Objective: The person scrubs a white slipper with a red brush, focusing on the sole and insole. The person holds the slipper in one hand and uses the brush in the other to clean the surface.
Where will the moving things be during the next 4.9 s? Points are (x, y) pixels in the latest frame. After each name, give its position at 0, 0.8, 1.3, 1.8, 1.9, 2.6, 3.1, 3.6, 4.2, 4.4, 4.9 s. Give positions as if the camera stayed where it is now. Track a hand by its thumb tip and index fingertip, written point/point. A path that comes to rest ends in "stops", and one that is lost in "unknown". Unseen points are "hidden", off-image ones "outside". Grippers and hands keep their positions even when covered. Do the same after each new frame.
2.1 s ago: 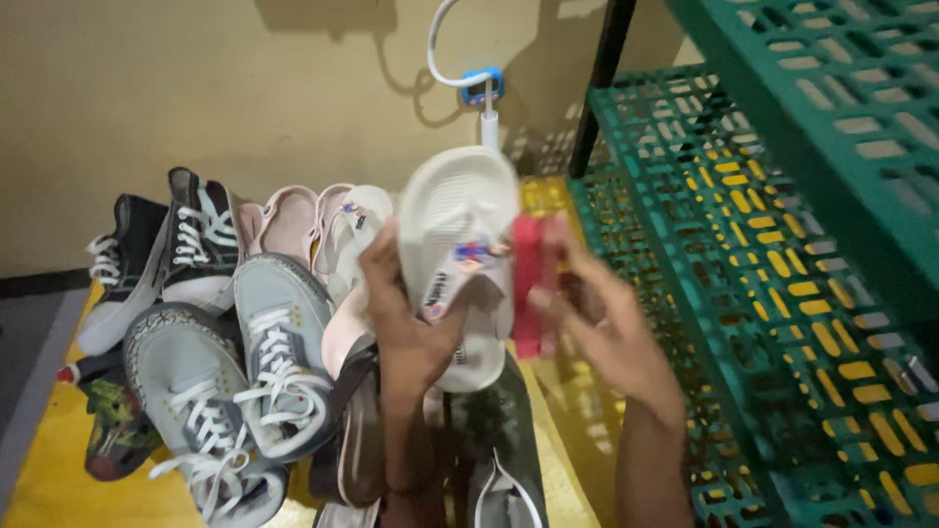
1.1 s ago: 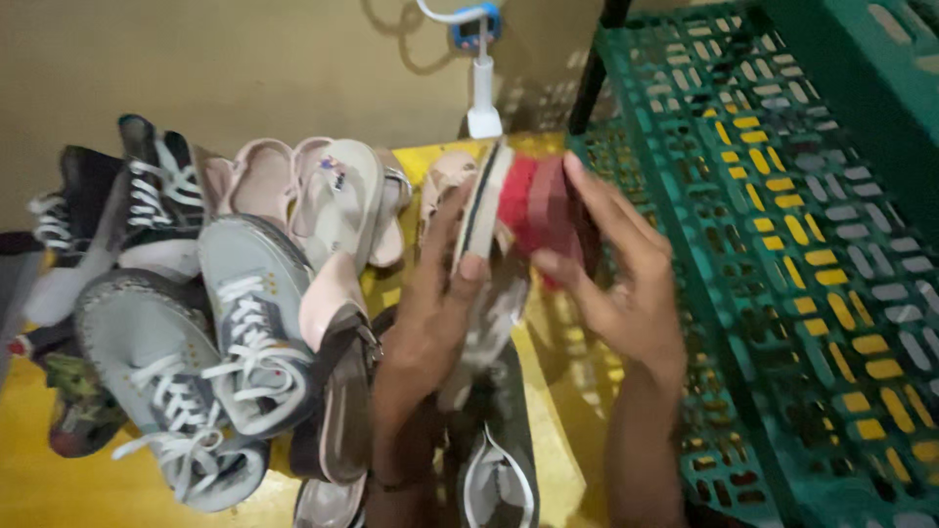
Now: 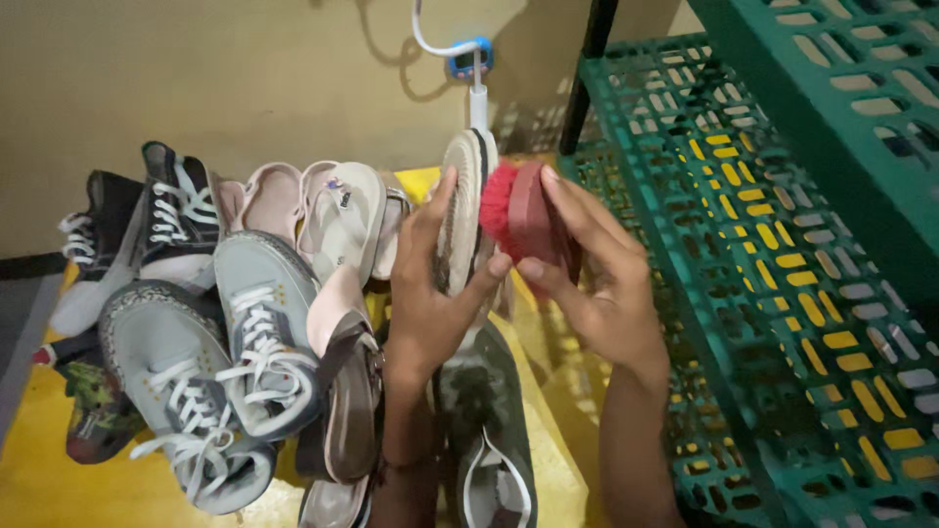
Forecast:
white slipper with cartoon charm: (465, 235) (473, 248) (475, 240) (473, 222) (465, 224) (464, 222) (498, 235) (505, 281) (486, 284) (488, 279) (465, 258)
red scrub brush: (524, 217) (527, 230) (534, 230) (534, 226) (535, 211) (523, 240) (574, 188) (574, 196) (551, 209) (551, 197) (545, 256)
left hand: (507, 256)/(449, 167) (509, 279)/(451, 185) (507, 276)/(457, 187) (516, 271)/(452, 176) (509, 270)/(448, 174) (504, 274)/(443, 171) (527, 300)/(485, 193) (452, 227)/(491, 212) (446, 228)/(441, 207) (452, 230)/(444, 210) (401, 213)/(404, 194)
right hand: (524, 261)/(548, 170) (528, 298)/(555, 199) (532, 292)/(561, 189) (537, 283)/(560, 178) (531, 263)/(562, 166) (525, 287)/(539, 196) (575, 236)/(614, 140) (562, 233)/(596, 147) (538, 251)/(556, 168) (549, 239)/(577, 157) (554, 253)/(536, 232)

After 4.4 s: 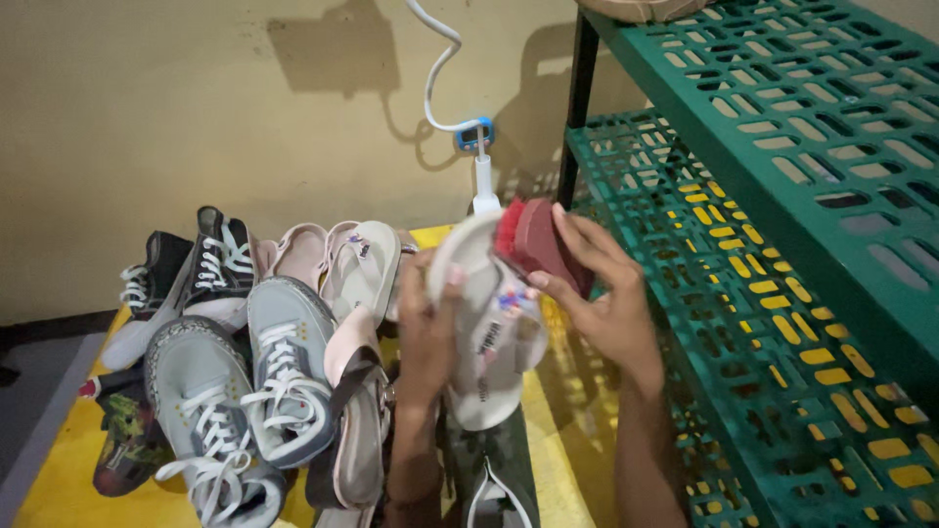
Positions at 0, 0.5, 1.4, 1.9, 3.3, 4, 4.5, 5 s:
white slipper with cartoon charm: (487, 317) (466, 298) (473, 299) (459, 294) (474, 306) (453, 292) stops
red scrub brush: (538, 245) (537, 296) (540, 287) (530, 306) (546, 301) (537, 322) stops
left hand: (455, 273)/(449, 257) (411, 259)/(415, 244) (423, 259)/(424, 244) (401, 257)/(407, 248) (424, 266)/(425, 253) (392, 264)/(398, 252) (395, 257)/(400, 247) (397, 256)/(405, 247)
right hand: (538, 280)/(558, 212) (544, 293)/(530, 276) (547, 288)/(531, 263) (543, 323)/(534, 262) (557, 311)/(549, 255) (541, 338)/(529, 270) stops

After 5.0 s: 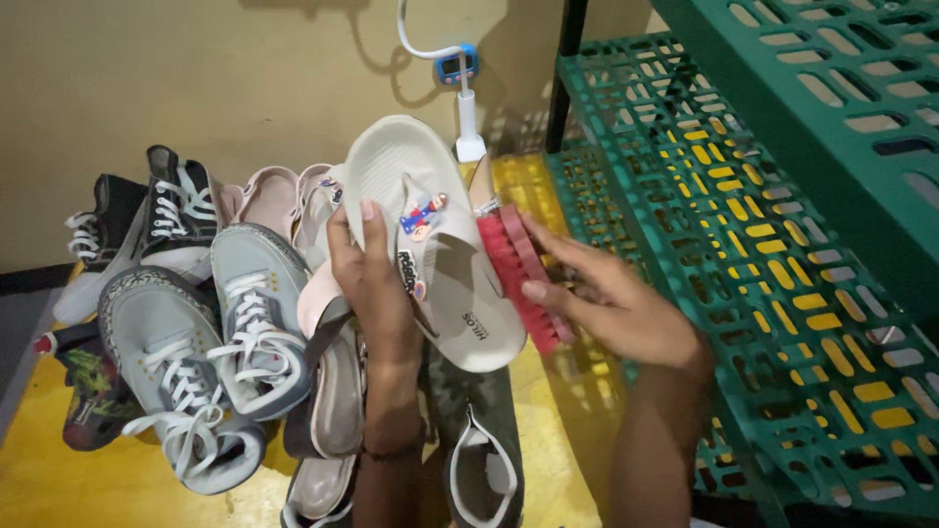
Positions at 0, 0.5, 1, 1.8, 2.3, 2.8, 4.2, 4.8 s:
white slipper with cartoon charm: (436, 242) (434, 243) (433, 242) (464, 270) (433, 245) (432, 233) (454, 265) (469, 269)
red scrub brush: (524, 277) (525, 279) (522, 277) (548, 244) (518, 274) (520, 268) (524, 202) (523, 193)
left hand: (364, 205)/(375, 196) (365, 211)/(373, 199) (363, 209)/(369, 197) (421, 216)/(421, 202) (367, 212)/(373, 203) (370, 207)/(359, 191) (419, 226)/(402, 195) (445, 232)/(430, 204)
right hand: (528, 294)/(519, 217) (538, 300)/(524, 223) (536, 296)/(524, 221) (552, 255)/(544, 192) (530, 294)/(517, 224) (528, 292)/(519, 214) (523, 252)/(529, 181) (523, 246)/(539, 176)

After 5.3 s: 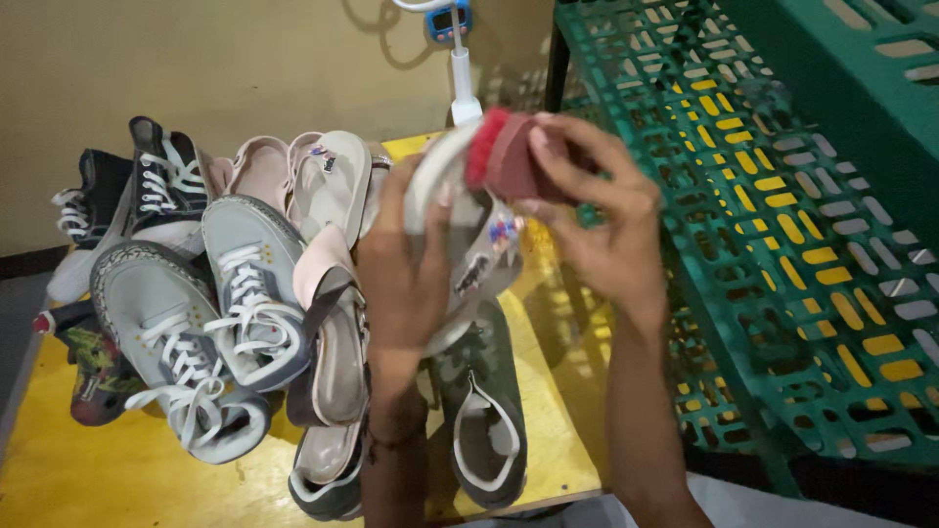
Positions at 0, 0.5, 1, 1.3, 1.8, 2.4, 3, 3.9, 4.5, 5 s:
white slipper with cartoon charm: (465, 238) (468, 252) (465, 223) (478, 247) (468, 232) (490, 262) (481, 244) (489, 261) (475, 247) (476, 238)
red scrub brush: (516, 157) (503, 166) (527, 148) (503, 166) (532, 152) (512, 182) (532, 167) (521, 176) (520, 176) (547, 166)
left hand: (443, 194)/(428, 157) (449, 195)/(426, 152) (431, 191)/(414, 159) (456, 196)/(436, 150) (443, 196)/(423, 163) (473, 207)/(452, 159) (458, 202)/(438, 160) (479, 218)/(468, 178) (450, 205)/(437, 170) (453, 203)/(434, 166)
right hand: (522, 206)/(534, 133) (514, 220)/(519, 149) (531, 203)/(540, 127) (517, 221)/(524, 146) (537, 209)/(544, 132) (535, 231)/(529, 163) (539, 223)/(540, 152) (534, 228)/(541, 152) (529, 237)/(541, 148) (550, 222)/(561, 141)

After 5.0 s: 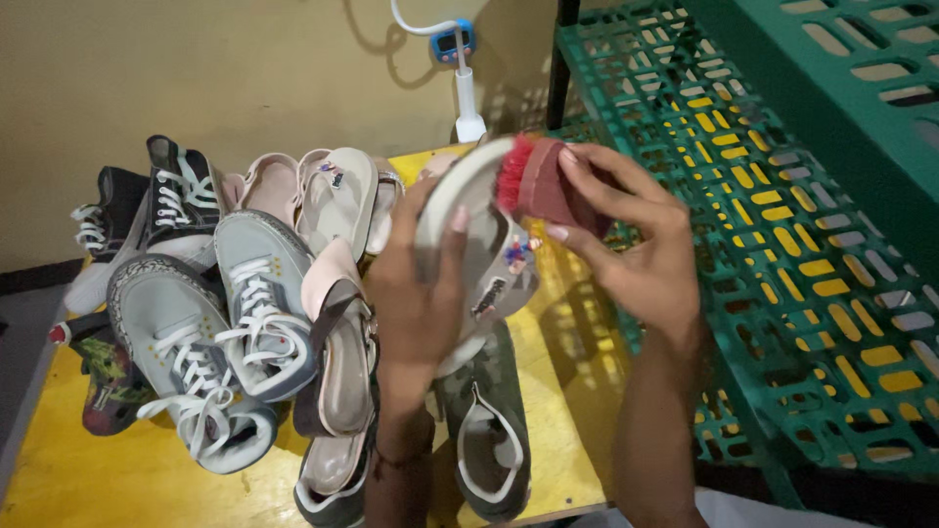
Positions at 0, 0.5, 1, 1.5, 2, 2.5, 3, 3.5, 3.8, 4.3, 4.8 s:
white slipper with cartoon charm: (480, 252) (495, 282) (469, 242) (492, 254) (493, 274) (468, 250) (480, 261) (486, 254) (474, 266) (447, 243) (408, 230)
red scrub brush: (549, 183) (523, 206) (536, 177) (541, 171) (517, 193) (542, 179) (533, 184) (530, 183) (553, 169) (534, 214) (518, 275)
left hand: (457, 219)/(439, 183) (481, 236)/(468, 187) (443, 208)/(419, 175) (469, 229)/(453, 187) (478, 228)/(463, 180) (440, 210)/(422, 173) (462, 221)/(442, 176) (467, 218)/(447, 173) (446, 219)/(433, 186) (388, 202)/(385, 177) (326, 206)/(336, 182)
right hand: (552, 236)/(562, 159) (534, 256)/(540, 177) (546, 237)/(557, 160) (547, 229)/(562, 154) (530, 245)/(539, 176) (546, 234)/(549, 165) (541, 237)/(557, 165) (550, 237)/(560, 165) (558, 221)/(590, 139) (542, 251)/(554, 158) (533, 302)/(524, 222)

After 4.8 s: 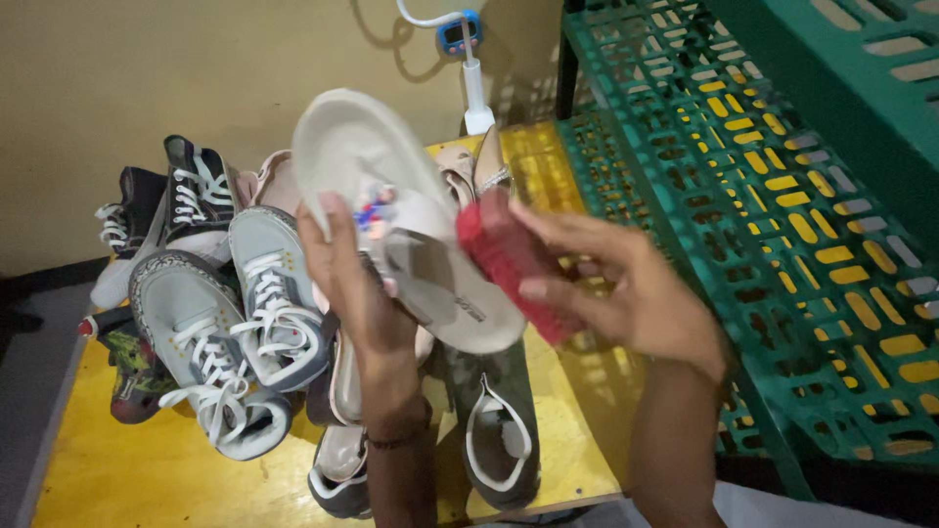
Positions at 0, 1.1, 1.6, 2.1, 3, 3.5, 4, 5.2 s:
white slipper with cartoon charm: (408, 223) (449, 216) (445, 214) (451, 241) (446, 251) (434, 221) (497, 276) (485, 255)
red scrub brush: (518, 267) (527, 209) (537, 245) (523, 250) (507, 178) (512, 198) (491, 197) (511, 186)
left hand: (327, 201)/(337, 177) (399, 178)/(396, 160) (380, 191)/(372, 170) (395, 200)/(386, 180) (411, 204)/(400, 179) (380, 201)/(360, 181) (483, 228)/(465, 179) (472, 230)/(442, 180)
right hand: (532, 294)/(523, 215) (536, 227)/(545, 156) (543, 262)/(534, 188) (528, 271)/(530, 193) (507, 210)/(529, 137) (499, 231)/(508, 160) (524, 227)/(505, 180) (537, 226)/(532, 161)

